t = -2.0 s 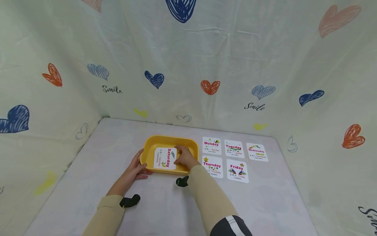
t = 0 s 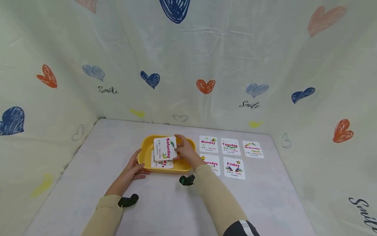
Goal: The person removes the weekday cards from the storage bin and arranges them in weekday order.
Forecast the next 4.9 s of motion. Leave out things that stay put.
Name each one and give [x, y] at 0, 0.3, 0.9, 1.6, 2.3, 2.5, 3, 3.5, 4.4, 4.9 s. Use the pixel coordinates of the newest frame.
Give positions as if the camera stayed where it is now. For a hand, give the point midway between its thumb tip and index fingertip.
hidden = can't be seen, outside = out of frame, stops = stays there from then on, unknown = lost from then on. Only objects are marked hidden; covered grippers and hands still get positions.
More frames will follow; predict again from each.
white Saturday flashcard: [166, 148] [169, 148] [180, 151] [201, 153] [216, 161] [220, 163] [234, 169] [247, 171] [260, 171] [260, 171]
right hand: [172, 143] [176, 142] [188, 145] [206, 151] [223, 160] [228, 160] [242, 162] [255, 163] [268, 163] [267, 164]

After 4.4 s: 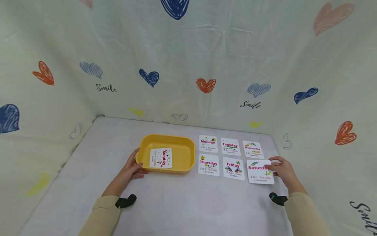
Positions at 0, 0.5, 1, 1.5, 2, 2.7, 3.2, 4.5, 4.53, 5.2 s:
right hand: [268, 165] [267, 165] [264, 169] [265, 169] [264, 170] [255, 163] [237, 159] [179, 154] [178, 154] [165, 155]

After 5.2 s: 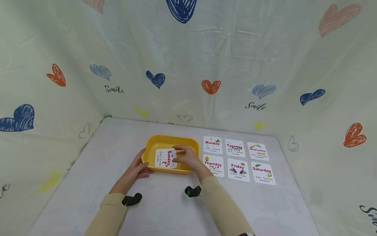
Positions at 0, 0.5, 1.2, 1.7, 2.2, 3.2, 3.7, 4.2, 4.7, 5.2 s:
white Sunday flashcard: [166, 159] [166, 158] [166, 159] [167, 158] [167, 158] [168, 157] [172, 153] [183, 152] [197, 158] [209, 173]
right hand: [170, 155] [168, 157] [171, 157] [172, 158] [173, 156] [175, 154] [178, 148] [188, 145] [200, 149] [208, 163]

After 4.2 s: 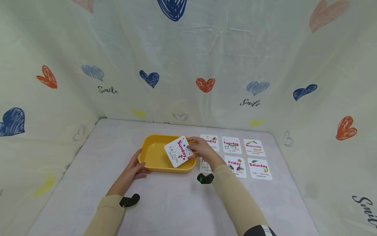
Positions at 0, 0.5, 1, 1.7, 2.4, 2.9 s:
white Sunday flashcard: [179, 151] [193, 156] [206, 172] [210, 187] stops
right hand: [184, 144] [196, 147] [204, 161] [208, 176] [206, 181] [206, 182]

